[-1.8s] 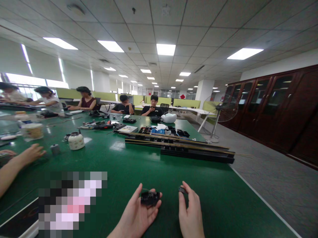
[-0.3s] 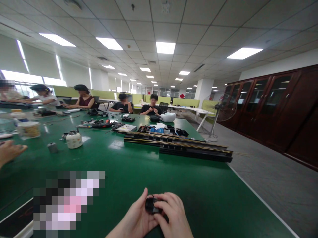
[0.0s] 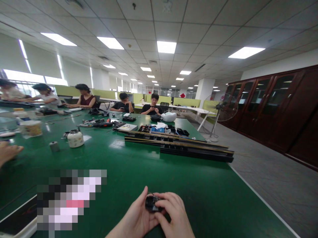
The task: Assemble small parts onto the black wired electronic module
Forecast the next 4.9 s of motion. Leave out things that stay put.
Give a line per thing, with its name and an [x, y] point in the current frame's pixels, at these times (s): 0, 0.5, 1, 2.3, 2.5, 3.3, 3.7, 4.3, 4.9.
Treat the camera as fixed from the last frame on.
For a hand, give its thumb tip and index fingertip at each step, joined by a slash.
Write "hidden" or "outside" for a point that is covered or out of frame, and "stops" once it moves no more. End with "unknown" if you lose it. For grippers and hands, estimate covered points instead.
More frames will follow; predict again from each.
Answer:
small dark gray part: [155, 208] [156, 209] [156, 210] [176, 190] [164, 199] [157, 209] [156, 207] [159, 208] [159, 207]
left hand: [151, 187]/[157, 196] [151, 188]/[157, 196] [151, 188]/[157, 196] [145, 184]/[153, 189] [146, 184]/[153, 188] [151, 189]/[159, 196] [150, 188]/[159, 195] [158, 207]/[160, 195] [158, 205]/[158, 193]
right hand: [160, 213]/[156, 209] [161, 216]/[156, 208] [161, 214]/[156, 208] [175, 195]/[176, 185] [164, 204]/[163, 196] [159, 214]/[154, 207] [162, 215]/[156, 201] [162, 213]/[157, 198] [162, 211]/[158, 198]

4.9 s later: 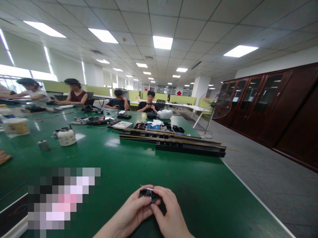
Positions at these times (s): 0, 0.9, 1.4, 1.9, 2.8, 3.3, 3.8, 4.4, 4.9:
small dark gray part: [153, 201] [152, 201] [149, 199] [150, 202] [168, 186] [178, 182] [155, 198] [151, 204] [149, 201]
left hand: [152, 199]/[153, 187] [151, 204]/[154, 188] [143, 182]/[153, 185] [145, 184]/[152, 189] [141, 181]/[149, 184] [141, 181]/[149, 184] [143, 183]/[150, 187] stops
right hand: [156, 204]/[152, 192] [156, 205]/[152, 193] [155, 205]/[151, 192] [154, 206]/[149, 199] [167, 189]/[168, 182] [176, 185]/[178, 178] [156, 203]/[155, 196] [153, 208]/[148, 201] [153, 208]/[148, 195]

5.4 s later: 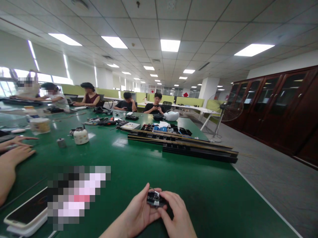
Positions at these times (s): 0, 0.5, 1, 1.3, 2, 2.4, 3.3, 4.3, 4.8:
small dark gray part: [157, 203] [160, 200] [160, 203] [160, 202] [161, 206] [161, 206] [170, 196] [163, 200] [161, 205]
left hand: [152, 184]/[160, 190] [153, 206]/[157, 183] [153, 208]/[157, 192] [152, 207]/[157, 192] [152, 210]/[157, 194] [152, 210]/[158, 192] [151, 206]/[157, 191] [152, 206]/[155, 190] [154, 207]/[157, 192]
right hand: [162, 209]/[158, 196] [165, 205]/[163, 194] [166, 206]/[161, 197] [166, 207]/[162, 197] [163, 210]/[159, 204] [164, 211]/[160, 205] [171, 199]/[166, 192] [165, 204]/[163, 196] [162, 211]/[159, 202]

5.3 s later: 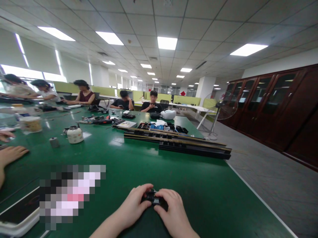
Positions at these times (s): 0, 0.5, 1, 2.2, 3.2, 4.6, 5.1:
black wired electronic module: [152, 196] [153, 196] [147, 200] [148, 196] [150, 196] [148, 193] [147, 192]
small dark gray part: [156, 201] [157, 200] [150, 205] [150, 201] [153, 201] [171, 186] [160, 194]
left hand: [148, 204]/[152, 188] [151, 202]/[153, 187] [146, 182]/[157, 188] [147, 182]/[156, 191] [146, 183]/[155, 186] [144, 180]/[155, 184] [144, 181]/[153, 183]
right hand: [158, 208]/[155, 198] [160, 205]/[155, 194] [155, 211]/[150, 197] [156, 206]/[150, 200] [155, 206]/[151, 197] [172, 190]/[171, 182] [160, 198]/[160, 190]

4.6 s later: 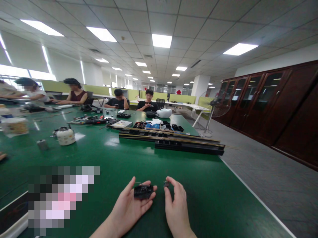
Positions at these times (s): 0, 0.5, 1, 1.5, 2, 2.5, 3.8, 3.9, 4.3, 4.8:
small dark gray part: [166, 184] [156, 192] [150, 199] [149, 202] [146, 201] [147, 199] [173, 181] [175, 180] [153, 194] [149, 201]
left hand: [139, 180]/[150, 183] [139, 180]/[149, 182] [143, 183]/[151, 186] [145, 184]/[149, 189] [143, 182]/[151, 186] [142, 181]/[152, 184] [139, 178]/[146, 180] [139, 178]/[146, 180] [140, 180]/[147, 183] [145, 183]/[150, 190]
right hand: [167, 188]/[167, 180] [156, 196]/[155, 189] [152, 202]/[148, 197] [152, 204]/[147, 200] [152, 206]/[148, 192] [152, 203]/[149, 191] [172, 183]/[171, 177] [174, 183]/[175, 176] [155, 199]/[153, 190] [151, 206]/[146, 200]

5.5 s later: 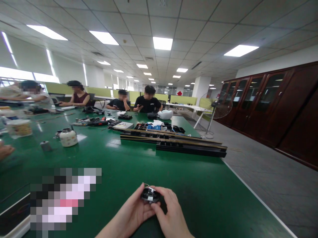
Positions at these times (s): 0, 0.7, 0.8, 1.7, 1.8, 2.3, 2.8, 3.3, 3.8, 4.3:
small dark gray part: [150, 198] [151, 198] [151, 198] [151, 199] [151, 198] [151, 198] [151, 198] [152, 202] [155, 197] [166, 188]
left hand: [147, 187]/[155, 190] [153, 198]/[153, 189] [153, 198]/[153, 189] [153, 198]/[152, 189] [153, 197]/[152, 189] [153, 198]/[152, 188] [140, 180]/[152, 181] [145, 184]/[154, 185] [144, 184]/[151, 184] [143, 182]/[149, 182]
right hand: [157, 205]/[153, 190] [158, 202]/[155, 189] [158, 202]/[156, 189] [158, 202]/[155, 190] [158, 202]/[155, 190] [158, 202]/[155, 190] [158, 203]/[154, 190] [155, 207]/[151, 198] [159, 201]/[155, 196] [168, 191]/[165, 184]

